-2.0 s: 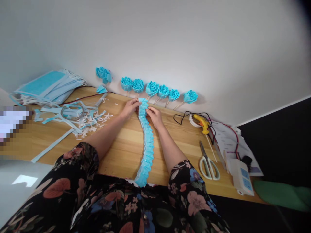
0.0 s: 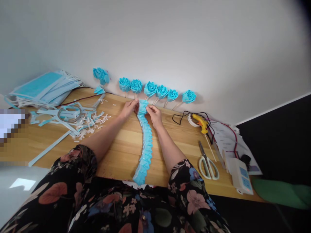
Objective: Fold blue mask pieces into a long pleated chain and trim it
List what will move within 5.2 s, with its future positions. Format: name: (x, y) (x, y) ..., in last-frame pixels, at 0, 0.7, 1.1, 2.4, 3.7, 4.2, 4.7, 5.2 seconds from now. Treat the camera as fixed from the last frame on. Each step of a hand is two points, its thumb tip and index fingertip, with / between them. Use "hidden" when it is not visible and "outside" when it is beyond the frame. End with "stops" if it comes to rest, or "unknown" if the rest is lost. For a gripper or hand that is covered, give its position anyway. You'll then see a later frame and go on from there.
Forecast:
long blue pleated mask chain: (147, 136) (148, 138) (148, 138) (148, 136) (147, 134) (147, 135) (146, 133) (144, 130)
left hand: (139, 99)/(139, 106) (146, 108)/(142, 110) (146, 109)/(143, 111) (144, 105)/(141, 108) (143, 104)/(140, 110) (144, 107)/(140, 110) (146, 109)/(140, 112) (143, 104)/(139, 111)

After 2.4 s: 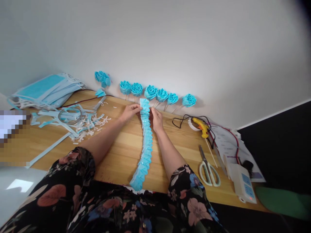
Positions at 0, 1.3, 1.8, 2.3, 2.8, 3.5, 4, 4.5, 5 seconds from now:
long blue pleated mask chain: (148, 139) (147, 138) (146, 138) (146, 136) (143, 133) (143, 129) (144, 124) (143, 121) (145, 119)
right hand: (151, 108)/(148, 112) (147, 110)/(146, 113) (150, 109)/(148, 115) (149, 109)/(149, 115) (145, 111)/(148, 117) (151, 108)/(149, 116) (146, 111)/(148, 117) stops

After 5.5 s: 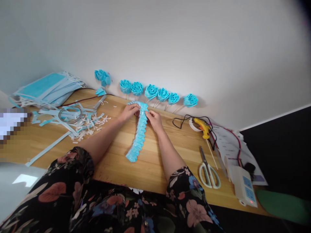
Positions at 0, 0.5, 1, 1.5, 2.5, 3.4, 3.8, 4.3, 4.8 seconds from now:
long blue pleated mask chain: (143, 116) (145, 114) (145, 111) (144, 109) (145, 105) (143, 105) (144, 104) (148, 121) (148, 121)
left hand: (142, 107)/(138, 113) (143, 110)/(139, 113) (145, 110)/(140, 114) (144, 108)/(140, 112) (143, 107)/(139, 111) (142, 108)/(139, 114) (142, 113)/(139, 114) (134, 115)/(131, 119) (124, 101)/(121, 105)
right hand: (146, 111)/(148, 118) (149, 109)/(149, 117) (146, 111)/(148, 118) (148, 110)/(148, 117) (146, 110)/(148, 116) (146, 111)/(148, 117) (147, 110)/(150, 117) (152, 122)/(155, 129) (157, 121)/(153, 128)

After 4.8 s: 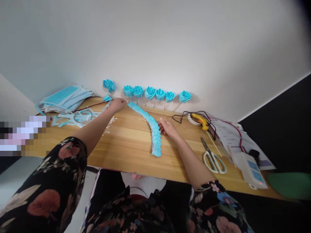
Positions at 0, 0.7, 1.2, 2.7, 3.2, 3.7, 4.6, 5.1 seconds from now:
long blue pleated mask chain: (150, 120) (142, 120) (143, 122) (142, 117) (142, 117) stops
left hand: (128, 103)/(126, 107) (119, 100)/(118, 101) (132, 127)/(133, 127) (145, 122)/(142, 125) (146, 122)/(143, 125) (146, 121)/(144, 126) (146, 123)/(144, 125) (146, 120)/(144, 125)
right hand: (158, 117)/(156, 125) (159, 118)/(154, 124) (153, 128)/(152, 127) (152, 117)/(150, 119) (147, 122)/(150, 128) stops

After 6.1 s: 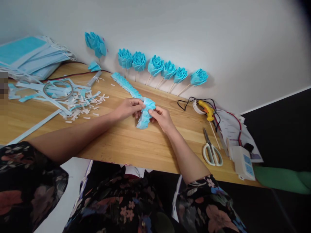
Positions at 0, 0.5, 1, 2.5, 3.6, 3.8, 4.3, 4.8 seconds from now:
right hand: (148, 109)/(151, 115) (151, 110)/(150, 101) (150, 111)/(148, 101) (149, 110)/(149, 111) (149, 110)/(148, 111) (149, 110)/(148, 110) (157, 101)/(152, 108) (148, 109)/(148, 113)

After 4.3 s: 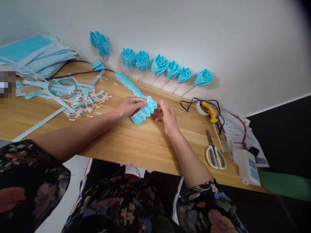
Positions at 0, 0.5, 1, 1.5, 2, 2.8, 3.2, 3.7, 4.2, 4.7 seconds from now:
left hand: (149, 103)/(148, 106) (149, 106)/(149, 109) (150, 108)/(145, 111) (150, 103)/(145, 109) (148, 108)/(145, 110) (149, 108)/(144, 110) (149, 102)/(143, 108) (148, 109)/(144, 110) (146, 106)/(143, 108) (148, 111)/(144, 113)
right hand: (160, 101)/(155, 108) (150, 109)/(150, 113) (150, 109)/(152, 115) (151, 107)/(152, 114) (154, 104)/(154, 114) (152, 107)/(156, 117) (152, 107)/(154, 115) (154, 105)/(155, 115) (156, 103)/(153, 110) (162, 101)/(155, 111)

